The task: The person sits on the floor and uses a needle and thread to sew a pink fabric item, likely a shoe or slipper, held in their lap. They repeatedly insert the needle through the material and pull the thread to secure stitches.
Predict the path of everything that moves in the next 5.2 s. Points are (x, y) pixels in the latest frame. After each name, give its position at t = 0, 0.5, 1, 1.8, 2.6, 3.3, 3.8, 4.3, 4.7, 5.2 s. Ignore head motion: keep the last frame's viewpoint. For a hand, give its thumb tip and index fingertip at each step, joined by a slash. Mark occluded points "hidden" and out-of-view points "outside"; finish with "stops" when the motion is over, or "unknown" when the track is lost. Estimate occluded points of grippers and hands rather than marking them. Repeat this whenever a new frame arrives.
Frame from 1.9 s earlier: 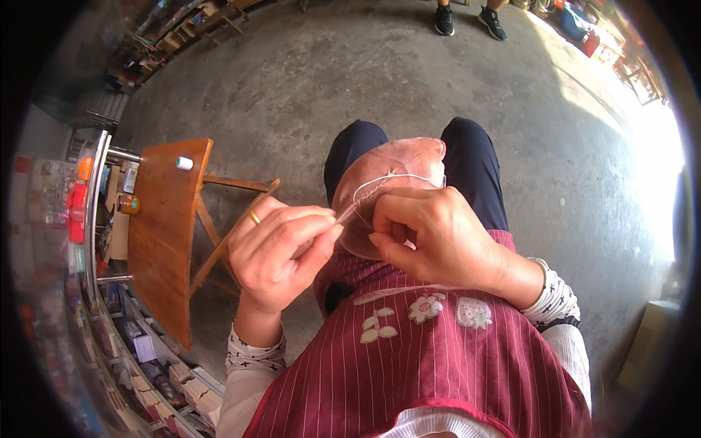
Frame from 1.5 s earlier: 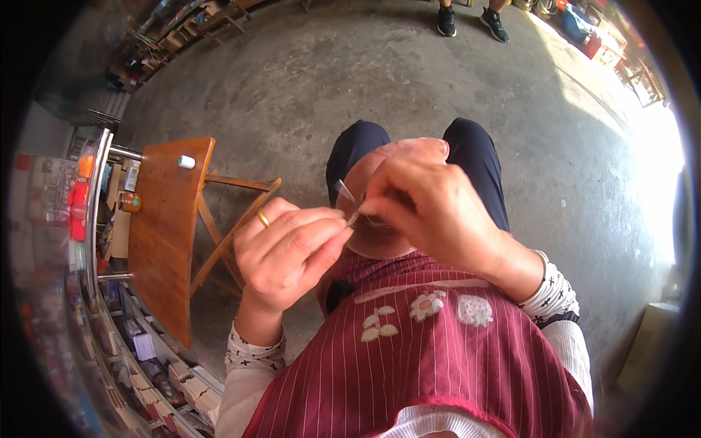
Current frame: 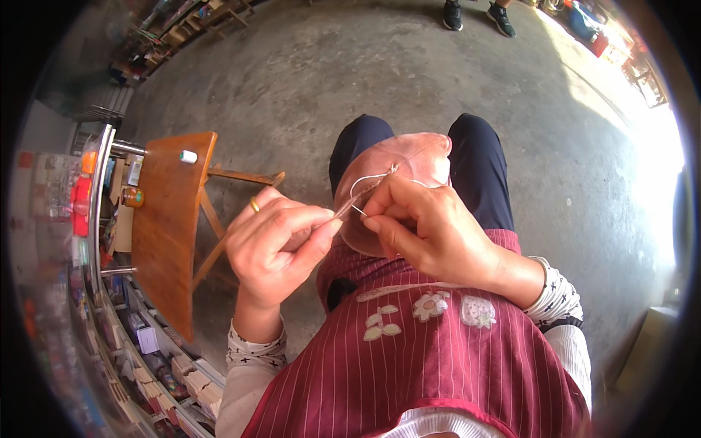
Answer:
pink fabric item: (389, 175) (378, 200) (387, 203) (386, 177) (384, 175) (383, 178) (378, 205) (390, 200) (381, 176) (381, 173)
sewing needle with white thread: (359, 211) (334, 193) (654, 108) (352, 215) (346, 211) (352, 216) (524, 161) (652, 122) (349, 214) (342, 212)
left hand: (331, 218)/(323, 213) (335, 219)/(326, 215) (322, 219)/(317, 214) (311, 216)/(305, 210) (318, 223)/(317, 216) (319, 217)/(314, 215) (323, 223)/(321, 215) (318, 222)/(307, 216) (305, 218)/(299, 213) (309, 220)/(304, 215)
right hand: (379, 226)/(381, 217) (356, 201)/(360, 193) unknown

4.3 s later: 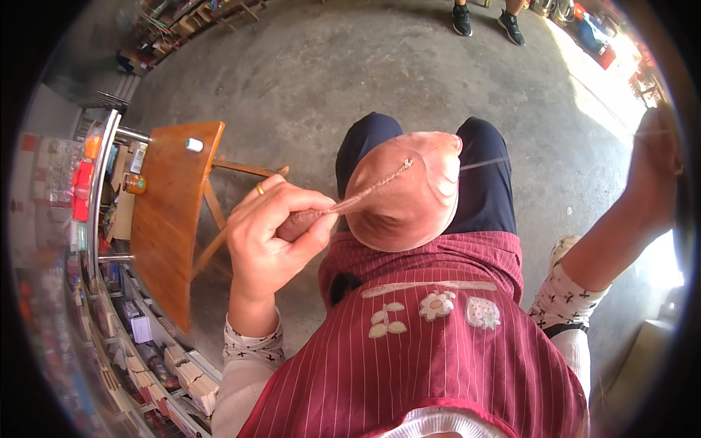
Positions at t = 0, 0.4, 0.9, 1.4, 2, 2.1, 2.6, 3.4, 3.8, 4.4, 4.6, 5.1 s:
pink fabric item: (401, 193) (393, 169) (393, 166) (383, 189) (401, 189) (389, 192) (398, 163) (389, 212) (399, 188) (399, 167) (399, 164) (401, 159)
sewing needle with white thread: (655, 131) (360, 205) (354, 202) (338, 191) (592, 102) (410, 178) (350, 203) (353, 147) (618, 116) (345, 205) (342, 201) (343, 196)
left hand: (328, 211)/(319, 204) (315, 207)/(310, 200) (319, 209)/(316, 203) (323, 211)/(324, 204) (324, 202)/(314, 195) (322, 201)/(312, 196) (316, 206)/(308, 200) (324, 206)/(313, 194) (318, 198)/(305, 190) (314, 205)/(306, 197) (319, 206)/(312, 200) (316, 200)/(309, 192)

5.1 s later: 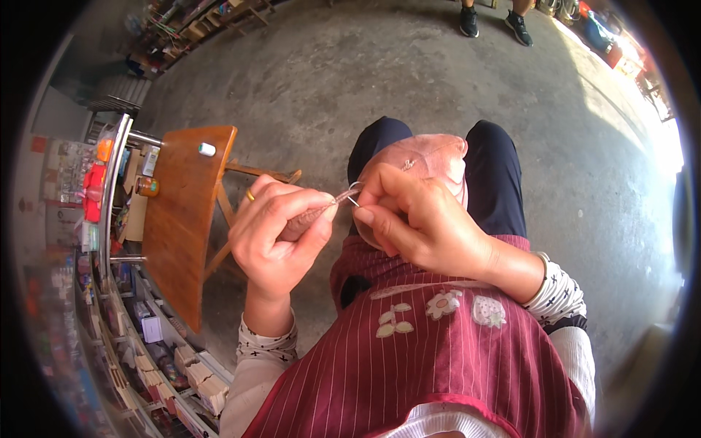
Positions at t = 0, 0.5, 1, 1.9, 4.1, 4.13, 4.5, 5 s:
pink fabric item: (411, 164) (414, 169) (415, 166) (411, 195) (393, 196) (394, 195) (408, 200) (400, 226)
sewing needle with white thread: (354, 201) (348, 204) (342, 189) hidden hidden hidden (413, 57) (398, 114)
left hand: (327, 205)/(321, 197) (343, 218)/(340, 210) (347, 218)/(341, 210) (346, 197)/(335, 182) (346, 218)/(326, 210) (347, 218)/(327, 210) (348, 221)/(324, 209) (349, 223)/(313, 205)

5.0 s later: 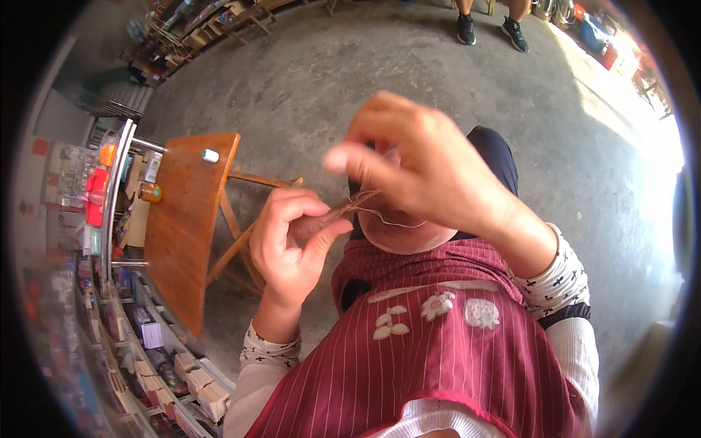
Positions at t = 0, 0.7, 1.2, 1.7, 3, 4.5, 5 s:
pink fabric item: (400, 224) (378, 197) (407, 175) (411, 173) (404, 197) (404, 219) (404, 197)
sewing needle with white thread: (397, 118) (379, 189) (346, 212) (336, 209) (528, 105) (355, 133) (447, 115)
left hand: (352, 222)/(318, 205) (324, 205)/(316, 198) (329, 210)/(315, 202) (324, 215)/(311, 209) (330, 206)/(315, 193) (337, 209)/(319, 198) (326, 202)/(315, 192)
right hand: (341, 158)/(361, 152) (395, 206)/(396, 203) (365, 230)/(366, 225) (357, 222)/(361, 217) (529, 93)/(522, 111) (346, 127)/(348, 138) (456, 106)/(442, 119)

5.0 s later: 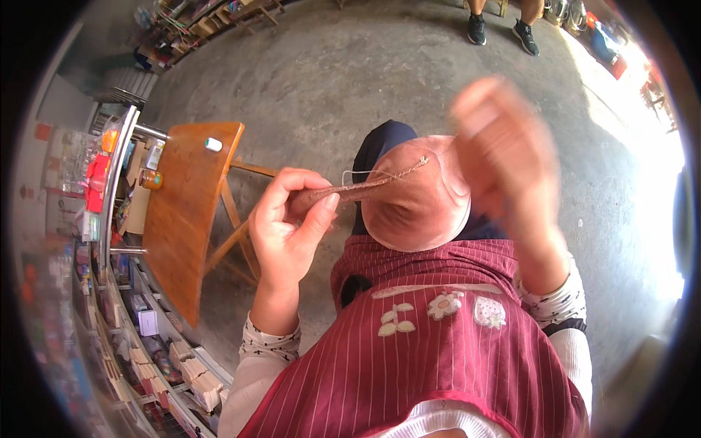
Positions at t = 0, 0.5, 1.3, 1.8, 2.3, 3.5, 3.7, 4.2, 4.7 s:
pink fabric item: (414, 195) (425, 172) (399, 208) (420, 199) (406, 212) (426, 162) (427, 162) (398, 212) (423, 195)
sewing needle with white thread: (466, 115) (354, 201) (365, 190) (424, 43) (366, 200) (357, 194) (356, 195) (368, 190) (542, 34)
left hand: (333, 196)/(322, 184) (336, 201)/(323, 189) (343, 206)/(335, 195) (348, 204)/(332, 191) (344, 192)/(332, 179) (337, 190)/(325, 182) (337, 195)/(326, 184) (345, 202)/(333, 194) (364, 203)/(344, 190)
right hand: (475, 107)/(459, 118) (372, 219)/(375, 204) (376, 190)/(385, 181) (432, 34)/(408, 65) (391, 210)/(391, 193) (371, 209)/(374, 211) (370, 210)/(374, 210) (382, 187)/(390, 175) (572, 30)/(533, 10)

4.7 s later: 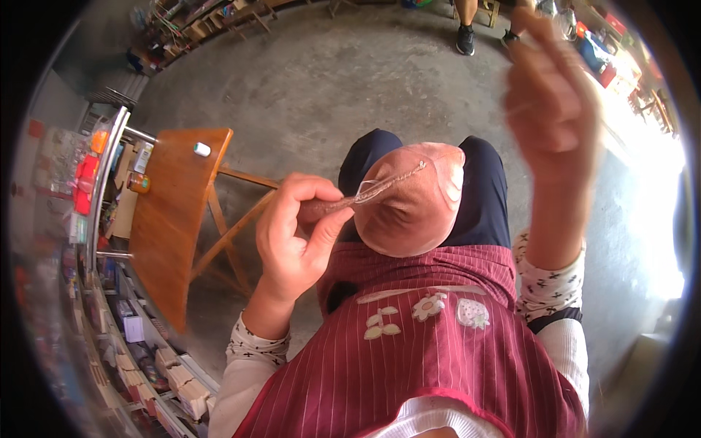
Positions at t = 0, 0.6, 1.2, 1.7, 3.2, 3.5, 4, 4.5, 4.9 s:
pink fabric item: (407, 200) (415, 204) (412, 190) (416, 185) (460, 149) (433, 173) stops
sewing needle with white thread: (524, 44) hidden hidden hidden (513, 180) (486, 245) (434, 217) (431, 216) (418, 198)
left hand: (350, 208)/(331, 195) (420, 277)/(419, 263) (389, 218)/(404, 212) (393, 212)/(411, 209) (413, 171)/(410, 124) (429, 396)/(457, 382) (420, 219)/(413, 224) (415, 201)/(406, 207) (435, 222)/(430, 218)

